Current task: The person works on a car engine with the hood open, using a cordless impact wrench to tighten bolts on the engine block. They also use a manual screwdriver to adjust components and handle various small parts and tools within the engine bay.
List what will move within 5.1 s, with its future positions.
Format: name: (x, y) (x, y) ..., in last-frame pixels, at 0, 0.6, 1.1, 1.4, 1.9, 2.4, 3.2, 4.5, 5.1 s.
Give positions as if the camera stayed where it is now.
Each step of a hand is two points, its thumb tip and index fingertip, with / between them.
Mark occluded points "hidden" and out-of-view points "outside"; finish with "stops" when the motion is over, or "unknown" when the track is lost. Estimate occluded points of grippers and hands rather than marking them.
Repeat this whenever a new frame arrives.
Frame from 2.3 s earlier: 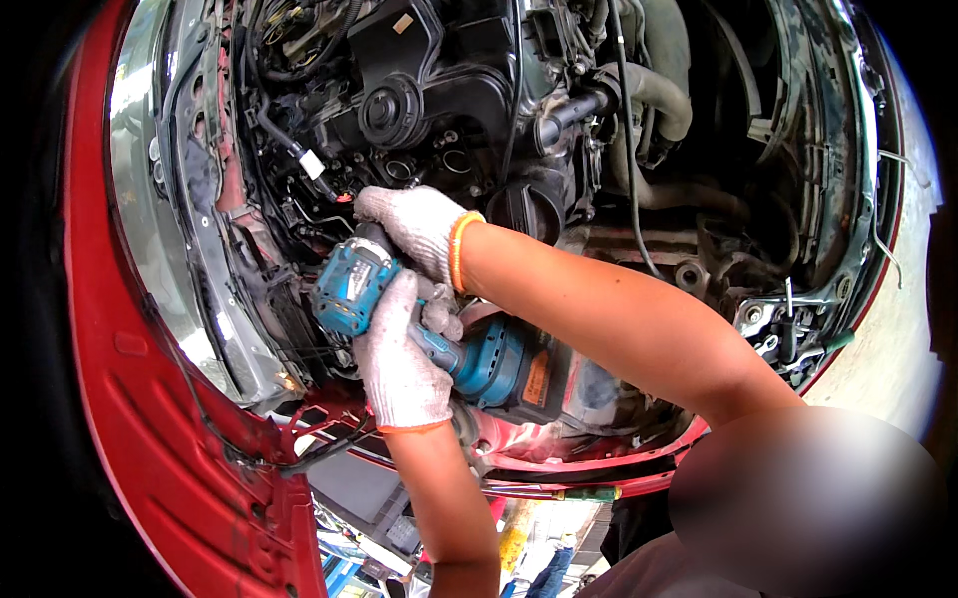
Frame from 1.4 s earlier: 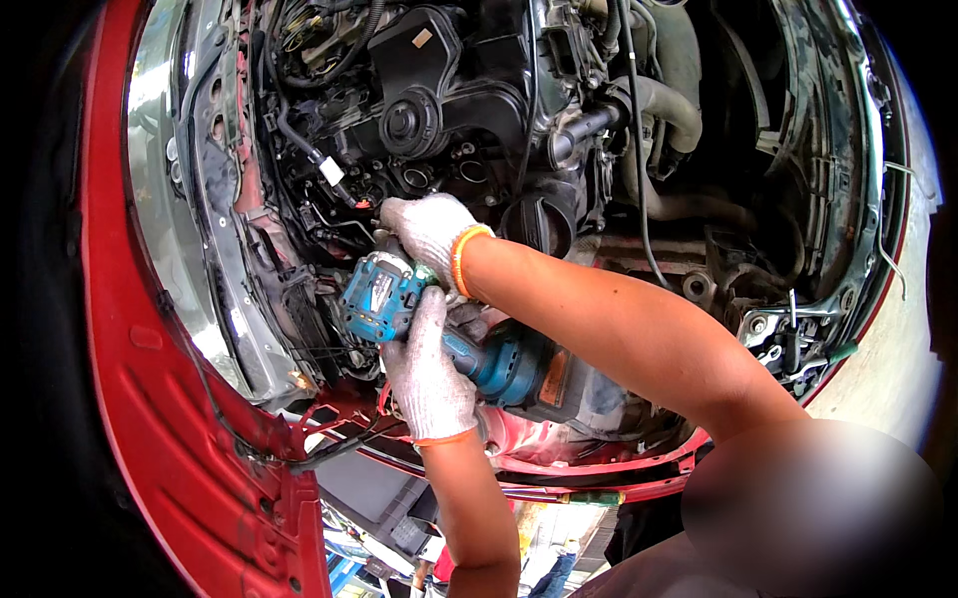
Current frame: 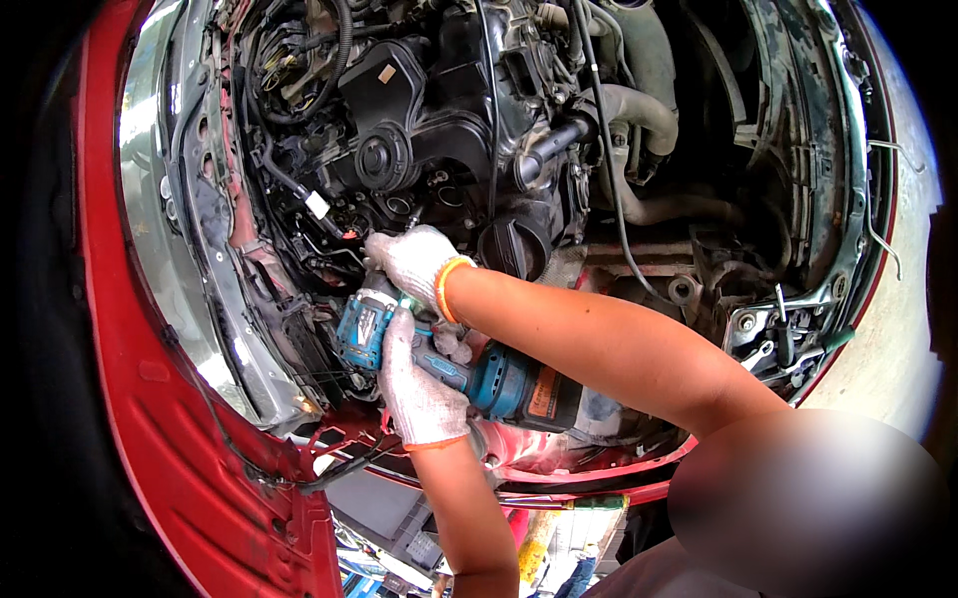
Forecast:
teal cordless impact wrench: (445, 366) (442, 366) (421, 361) (413, 362) (413, 361) (396, 366) (398, 365) (410, 359) (437, 475)
small steel socket: (415, 220) (407, 214) (399, 209) (394, 205) hidden hidden hidden hidden (347, 293)
left hand: (396, 310)/(414, 304) (404, 304)/(416, 302) (380, 294)/(390, 287) (379, 303)/(387, 298) (383, 297)/(390, 298) (363, 301)/(366, 295) (364, 303)/(366, 294) (362, 292)/(374, 295) (380, 428)/(400, 406)
right hand: (372, 239)/(391, 270) (369, 238)/(382, 268) (353, 217)/(367, 253) (350, 225)/(348, 260) (357, 218)/(350, 247) (373, 203)/(355, 228) (368, 204)/(374, 230) (343, 213)/(354, 265) (315, 346)/(339, 364)

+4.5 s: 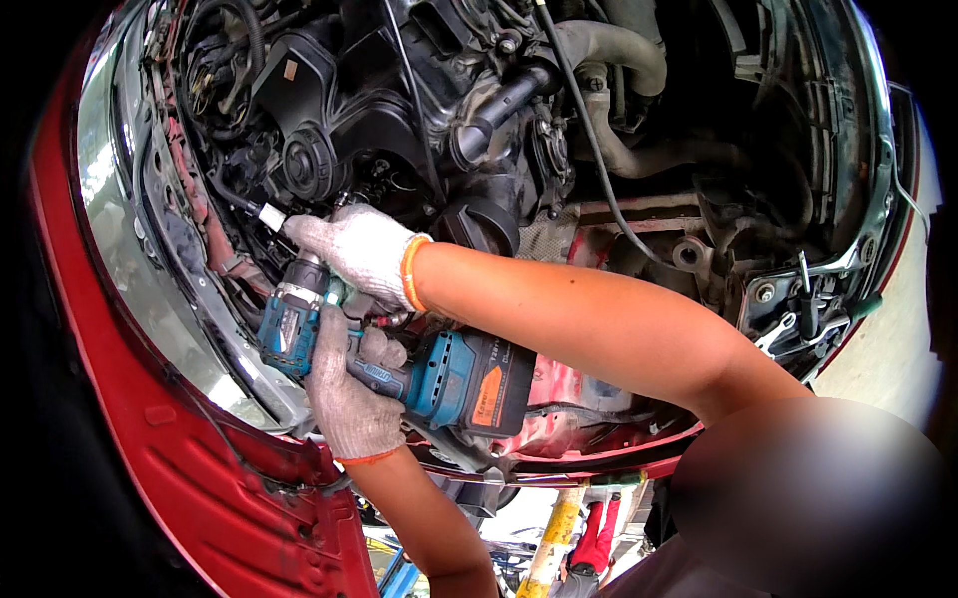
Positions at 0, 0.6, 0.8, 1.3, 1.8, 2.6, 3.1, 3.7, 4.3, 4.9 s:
teal cordless impact wrench: (382, 371) (431, 485) (524, 563) (735, 555) (745, 528) (722, 495) (714, 493) (710, 451) (701, 421) (701, 421)
black-handled socket driver: (808, 303) (808, 303) (808, 303) (808, 303) (808, 303) (808, 303) (808, 303) (803, 287) (860, 455) (646, 521)
green-handled ratchet wrench: (852, 315) (852, 315) (852, 315) (852, 315) (852, 315) (852, 315) hidden hidden (859, 419) hidden
small steel socket: hidden (307, 310) (410, 381) (751, 401) hidden hidden hidden hidden hidden hidden
left hand: (323, 305)/(341, 302) (365, 443)/(386, 414) (453, 527)/(476, 522) (678, 535)/(694, 497) (758, 476)/(759, 461) (711, 467)/(718, 435) (683, 463)/(685, 424) (689, 419)/(679, 401) (690, 445)/(669, 437) (658, 520)/(640, 490)
right hand: (289, 224)/(318, 272) (286, 372)/(320, 378) (398, 519)/(397, 479) (766, 447)/(743, 409) (832, 393)/(801, 391) (835, 320)/(807, 308) (828, 329)/(837, 293) (797, 308)/(819, 280) (860, 420)/(849, 410) (730, 445)/(708, 455)

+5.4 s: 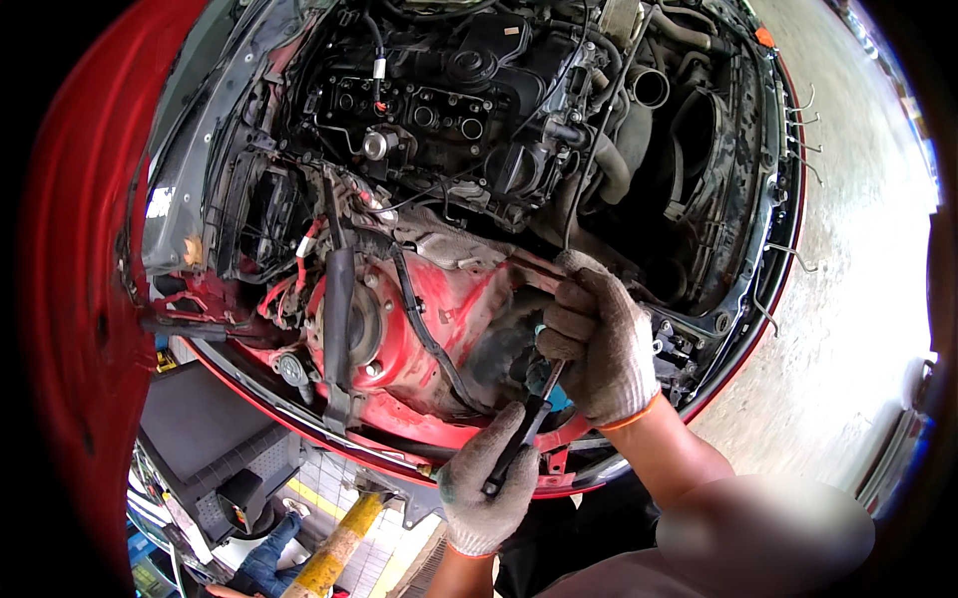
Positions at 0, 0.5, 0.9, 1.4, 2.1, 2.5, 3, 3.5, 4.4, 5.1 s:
black-handled socket driver: (531, 419) (402, 166) (407, 148) (399, 135) (407, 127) (411, 125) (417, 124) (416, 127) (399, 132) hidden
green-handled ratchet wrench: hidden (430, 294) (399, 267) (368, 180) (386, 193) (367, 181) (384, 168) (365, 112) (314, 96) (408, 73)
left hand: (528, 453)/(511, 412) (382, 177)/(394, 172) (388, 151)/(396, 148) (376, 117)/(383, 113) (394, 130)/(407, 115) (378, 141)/(399, 141) (381, 133)/(394, 131) (388, 122)/(401, 118) (382, 135)/(394, 127) (413, 100)/(428, 98)
right hand: (585, 263)/(582, 275) (426, 220)/(412, 208) (399, 224)/(386, 226) (381, 185)/(382, 203) (392, 194)/(388, 214) (376, 232)/(373, 209) (452, 215)/(443, 195) (324, 30)/(311, 12) (498, 34)/(502, 26) (499, 21)/(502, 12)

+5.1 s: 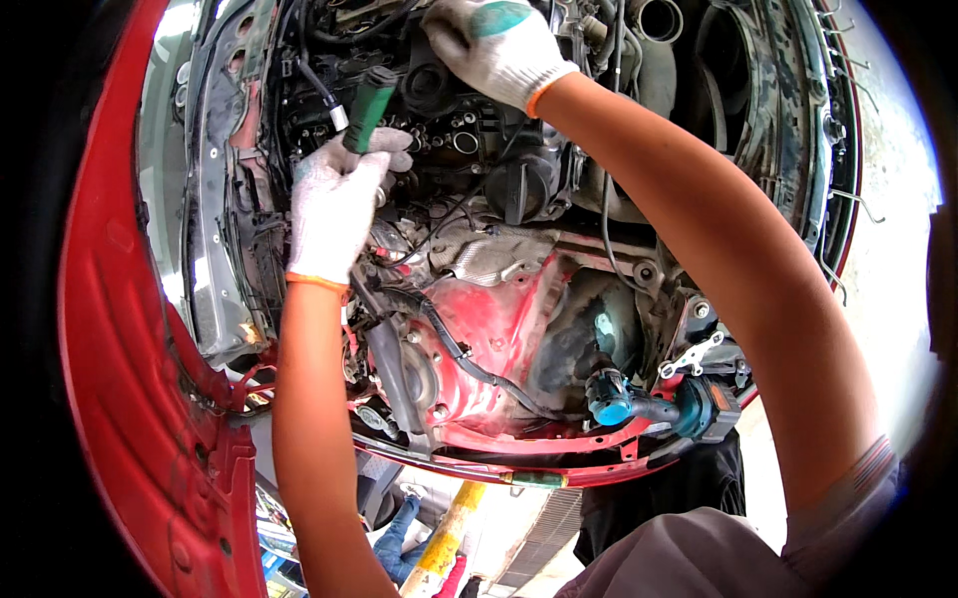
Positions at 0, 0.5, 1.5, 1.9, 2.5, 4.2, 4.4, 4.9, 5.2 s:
black-handled socket driver: hidden hidden hidden (370, 176) hidden (382, 337) (491, 462) (520, 468) (517, 470)
green-handled ratchet wrench: (364, 123) (361, 115) (356, 100) (287, 193) (424, 157) (304, 408) (417, 498) (461, 504) (463, 506)
small steel socket: hidden hidden hidden hidden hidden (393, 229) (531, 404) (542, 414) (536, 414)
left hand: (379, 158)/(397, 142) (380, 140)/(380, 137) (358, 138)/(363, 118) (326, 163)/(327, 147) (361, 138)/(366, 123) (354, 372)/(350, 354) (450, 482)/(455, 476) (490, 491)/(494, 486) (492, 489)/(495, 483)
right hand: (430, 25)/(433, 8) (298, 79)/(302, 72) (301, 10)/(314, 3) (462, 52)/(452, 23) (469, 49)/(455, 21) (422, 99)/(410, 77) (432, 145)/(430, 137) (451, 119)/(441, 110) (433, 120)/(436, 112)

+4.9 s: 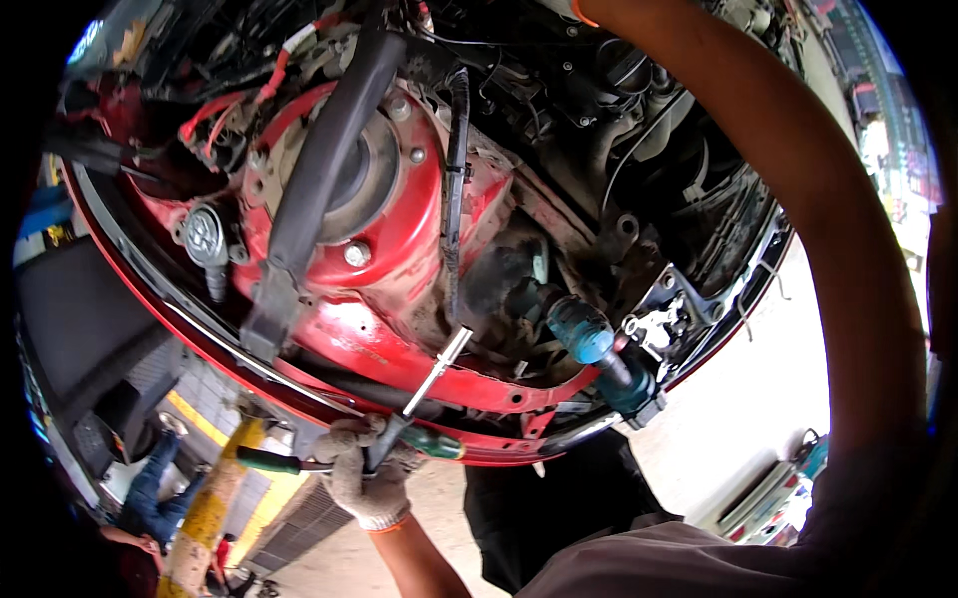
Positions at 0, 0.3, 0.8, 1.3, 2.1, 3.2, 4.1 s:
black-handled socket driver: (401, 420) (400, 422) (389, 422) (686, 445) outside hidden outside
green-handled ratchet wrench: (295, 465) (297, 469) (295, 473) (597, 495) outside outside outside
small steel socket: (457, 342) (458, 336) (439, 332) (435, 164) outside hidden hidden
left hand: (347, 451)/(352, 444) (352, 447)/(355, 438) (342, 448)/(345, 428) (647, 477)/(656, 448) outside outside outside
right hand: outside outside (591, 56)/(575, 54) (753, 372)/(725, 365) outside outside outside

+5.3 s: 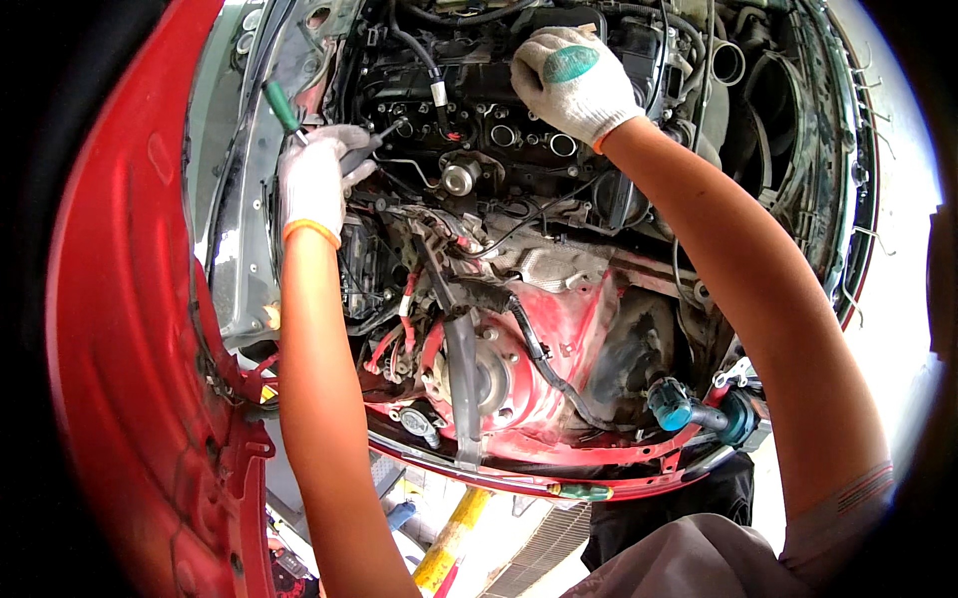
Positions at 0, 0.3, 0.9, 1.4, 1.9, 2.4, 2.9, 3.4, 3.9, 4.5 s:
black-handled socket driver: (365, 148) (369, 141) (375, 136) hidden hidden hidden hidden (531, 349) (632, 488) (633, 498)
green-handled ratchet wrench: (289, 120) (297, 105) (320, 91) hidden hidden hidden (308, 121) (417, 410) (569, 549) (620, 561)
small steel socket: (400, 124) (400, 120) (399, 123) hidden hidden hidden hidden (572, 230) hidden hidden
left hand: (336, 148)/(353, 133) (339, 136)/(359, 121) (347, 126)/(367, 118) (354, 121)/(343, 116) (345, 121)/(353, 106) (365, 118)/(360, 98) (368, 147)/(368, 155) (499, 366)/(507, 323) (623, 515)/(625, 485) (639, 514)/(629, 495)
right hand: (518, 67)/(526, 62) (515, 69)/(525, 62) (516, 68)/(525, 62) (326, 76)/(325, 58) (291, 85)/(303, 84) (370, 88)/(355, 96) (265, 67)/(273, 71) (657, 202)/(609, 192) (806, 378)/(807, 352) (715, 433)/(726, 401)

